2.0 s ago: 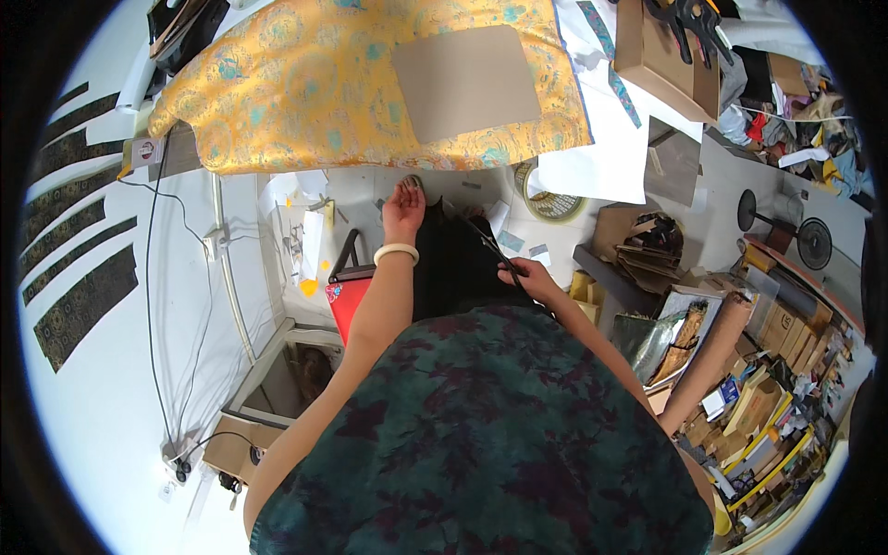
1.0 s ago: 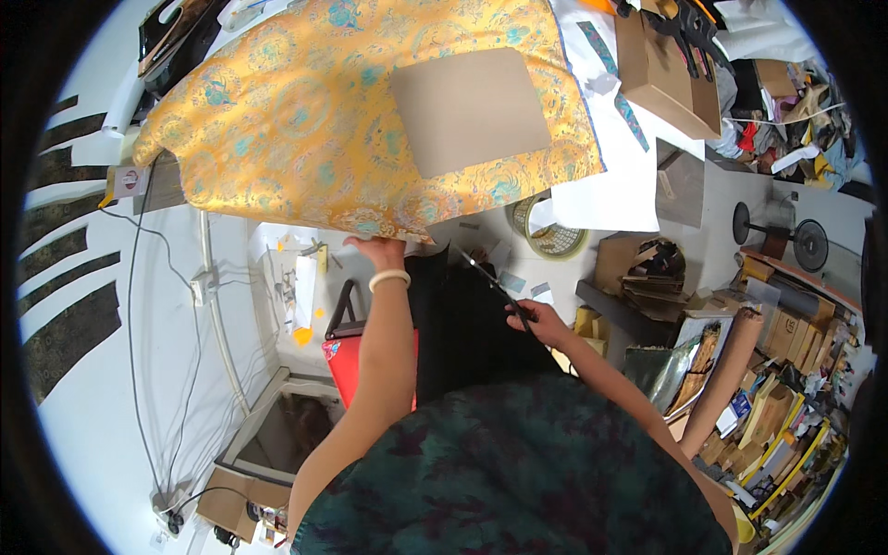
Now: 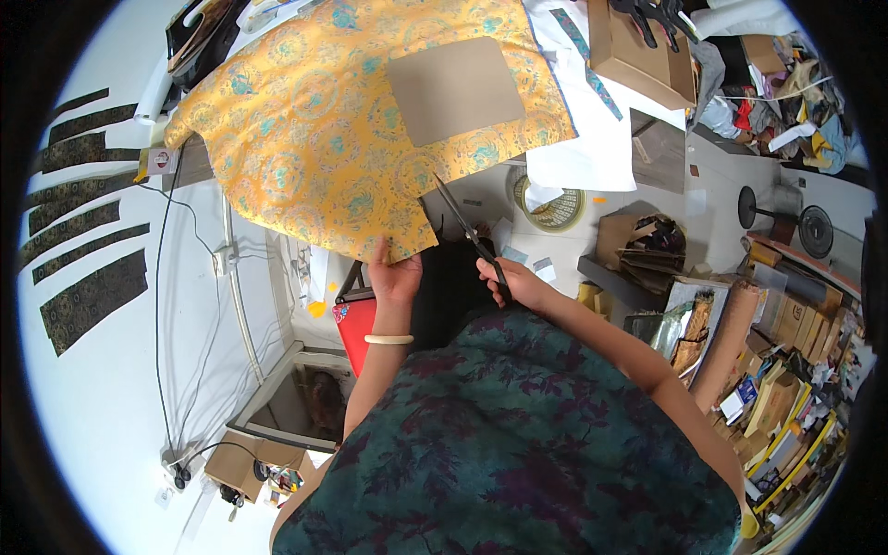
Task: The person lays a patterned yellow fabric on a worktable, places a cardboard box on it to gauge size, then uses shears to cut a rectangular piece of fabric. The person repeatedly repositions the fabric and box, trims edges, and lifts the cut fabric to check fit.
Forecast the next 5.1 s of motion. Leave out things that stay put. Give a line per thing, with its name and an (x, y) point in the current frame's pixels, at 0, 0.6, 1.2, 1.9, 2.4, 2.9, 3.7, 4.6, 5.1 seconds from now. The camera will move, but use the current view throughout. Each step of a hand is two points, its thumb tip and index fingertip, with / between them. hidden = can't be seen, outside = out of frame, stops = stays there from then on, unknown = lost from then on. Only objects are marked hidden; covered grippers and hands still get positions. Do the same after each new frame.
yellow patterned fabric roll: (322, 122) (322, 126) (320, 132) (317, 125) (316, 121) (310, 125) (302, 101) (319, 88) (335, 64)
black tailor's shears: (475, 239) (435, 227) (431, 225) (424, 207) (415, 187) (408, 155) (395, 106) (430, 116) (554, 80)
left hand: (379, 236)/(382, 223) (380, 232)/(383, 225) (390, 235)/(392, 230) (392, 238)/(394, 233) (396, 239)/(388, 234) (396, 241)/(384, 234) (391, 235)/(373, 227) (393, 231)/(413, 243) (475, 139)/(456, 142)
right hand: (479, 259)/(490, 283) (434, 245)/(437, 268) (428, 244)/(433, 263) (419, 225)/(425, 244) (410, 199)/(412, 225) (402, 170)/(400, 186) (387, 115)/(400, 135) (435, 142)/(446, 158) (569, 112)/(579, 114)

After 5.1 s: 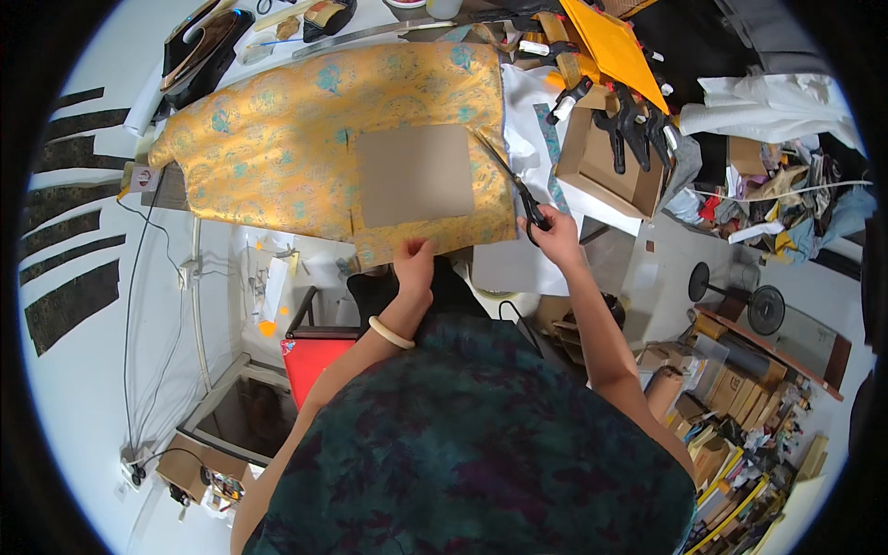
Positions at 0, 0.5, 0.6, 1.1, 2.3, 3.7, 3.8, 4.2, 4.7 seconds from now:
black tailor's shears: (516, 183) (550, 142) (546, 141) (555, 132) (533, 131) (490, 132) (484, 133) (460, 133) (431, 133)
left hand: (430, 232)/(413, 228) (447, 223)/(413, 187) (446, 227)/(413, 191) (446, 235)/(413, 200) (446, 235)/(413, 199) unknown
right hand: (522, 219)/(532, 219) (565, 179)/(579, 169) (563, 177)/(579, 164) (573, 166)/(591, 142) (552, 156)/(561, 145) (509, 154)/(511, 143) (501, 153)/(505, 144) (480, 153)/(488, 146) (451, 152)/(469, 143)

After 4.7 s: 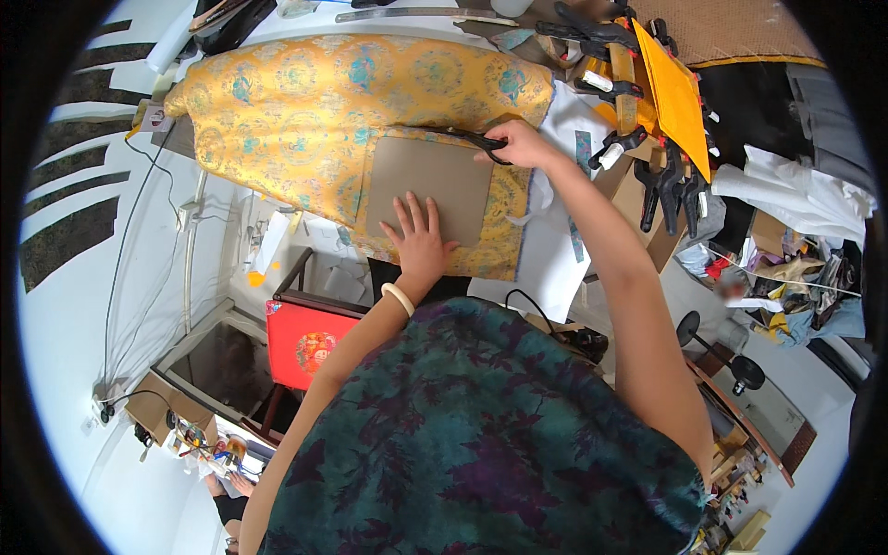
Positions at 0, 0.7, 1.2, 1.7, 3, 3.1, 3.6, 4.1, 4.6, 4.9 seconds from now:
yellow patterned fabric roll: (336, 111) (336, 111) (336, 111) (336, 111) (355, 100) (360, 99) (365, 74) (343, 64) (300, 109) (275, 205)
black tailor's shears: (462, 135) (441, 132) (400, 194) (343, 188) (486, 228) (503, 221) (526, 198) (507, 220) stops
brown cardboard sheet: (429, 189) (429, 189) (429, 189) (429, 189) (429, 189) (429, 189) (429, 189) (425, 164) (415, 138) (415, 138)
rectangular yellow fabric piece: hidden hidden (406, 249) (406, 249) (406, 249) (406, 249) (406, 249) (397, 236) (387, 118) (387, 118)
left hand: (454, 243)/(428, 200) (452, 242)/(430, 200) (363, 180)/(352, 140) unknown
right hand: (478, 160)/(498, 154) (457, 159)/(478, 153) (417, 222)/(425, 235) (369, 212)/(372, 237) (470, 263)/(489, 259) (485, 259)/(505, 254) (485, 233)/(503, 211) (452, 224)/(464, 200) (339, 145)/(292, 77) (350, 230)/(309, 159)

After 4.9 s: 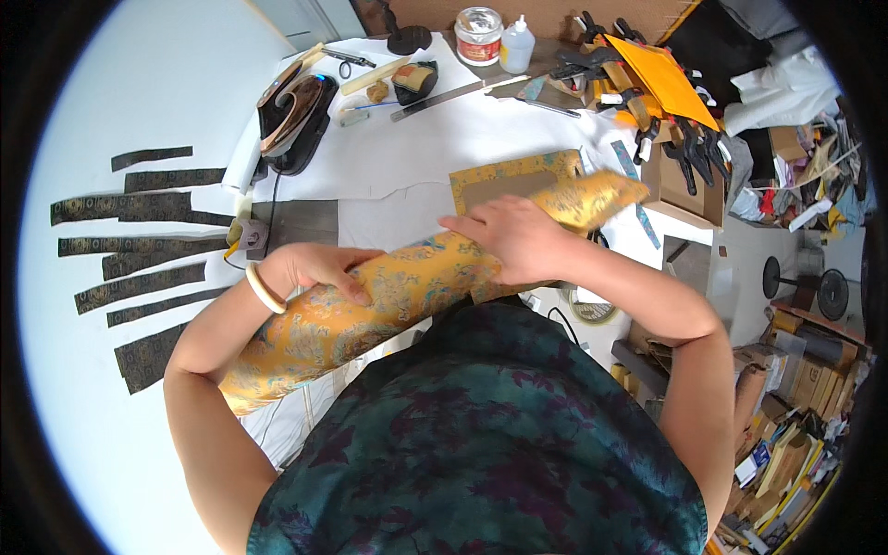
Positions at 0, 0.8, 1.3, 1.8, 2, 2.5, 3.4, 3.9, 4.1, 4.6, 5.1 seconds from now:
yellow patterned fabric roll: (409, 277) (423, 253) (450, 213) (415, 53) outside (476, 176) (488, 182) (487, 187) (485, 182) (507, 203) (494, 188)
left hand: (364, 303)/(399, 277) (392, 252)/(418, 204) (384, 240)/(386, 239) (505, 198)/(495, 160) (458, 174)/(445, 121) (322, 189)/(347, 164) (293, 172)/(317, 142) (304, 151)/(332, 123) (342, 136)/(368, 122) (424, 151)/(435, 152) (435, 178)/(426, 157)
right hand: (497, 267)/(451, 223) (544, 268)/(521, 224) (563, 247)/(561, 214) (522, 225)/(537, 166) (539, 225)/(548, 114) (572, 225)/(560, 199) (591, 237)/(581, 210) (584, 231)/(572, 211) (561, 231)/(549, 218) (533, 259)/(524, 255) (509, 252)/(494, 262)

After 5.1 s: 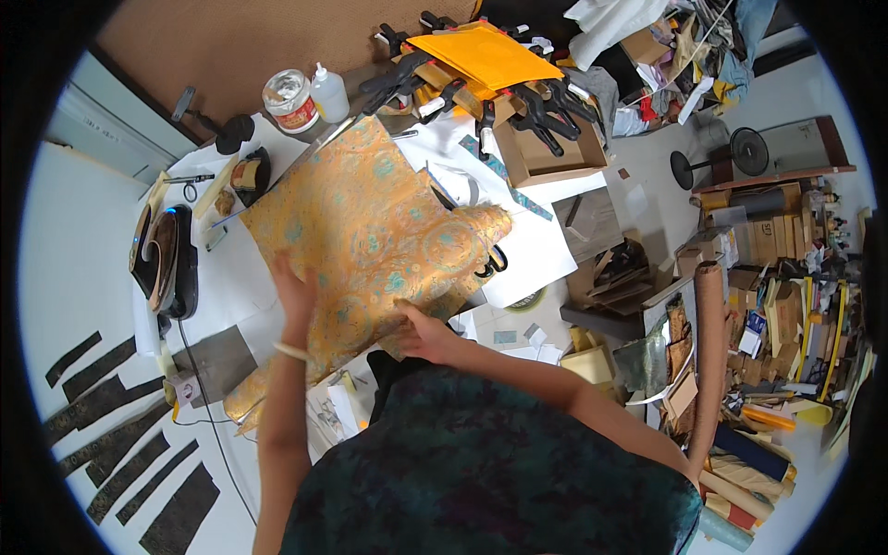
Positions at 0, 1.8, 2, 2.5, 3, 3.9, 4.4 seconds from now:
yellow patterned fabric roll: (361, 250) (363, 271) (363, 271) (363, 271) (355, 232) (366, 246) (364, 252)
rounded brown cardboard sheet: hidden hidden (283, 185) (327, 255) (333, 278) (330, 285) (328, 283)
yellow padded envelope: (486, 55) (508, 60) (487, 58) stops
right hand: (401, 305)/(394, 317) (534, 47)/(540, 38) (487, 91)/(492, 75) (343, 247)/(350, 233) (352, 264)/(362, 249) (391, 259)/(394, 248) (378, 283)/(382, 263)

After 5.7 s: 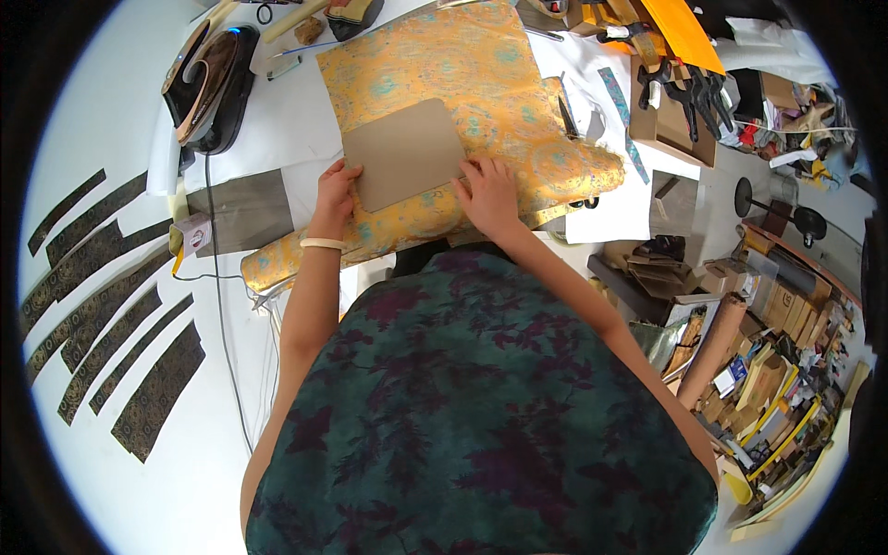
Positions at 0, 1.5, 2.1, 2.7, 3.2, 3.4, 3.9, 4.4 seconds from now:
yellow patterned fabric roll: (469, 132) (434, 150) (453, 151) (446, 155) (445, 159) (446, 158) (448, 154) (458, 142)
rounded brown cardboard sheet: (405, 154) (633, 128) (650, 194) (647, 189) (648, 187) (645, 190) (644, 195) (644, 202)
left hand: (359, 166)/(359, 154) (362, 178)/(367, 161) (356, 186)/(354, 167) (352, 168)/(358, 166) (352, 166)/(360, 166) (351, 166)/(358, 166) (346, 167)/(353, 168) (355, 273)/(345, 229)
right hand: (455, 183)/(464, 164) (582, 141)/(575, 137) (583, 150)/(577, 154) (583, 152)/(585, 161) (585, 152)/(585, 161) (584, 154)/(581, 158) (584, 157)/(581, 164) (582, 155)/(576, 163)

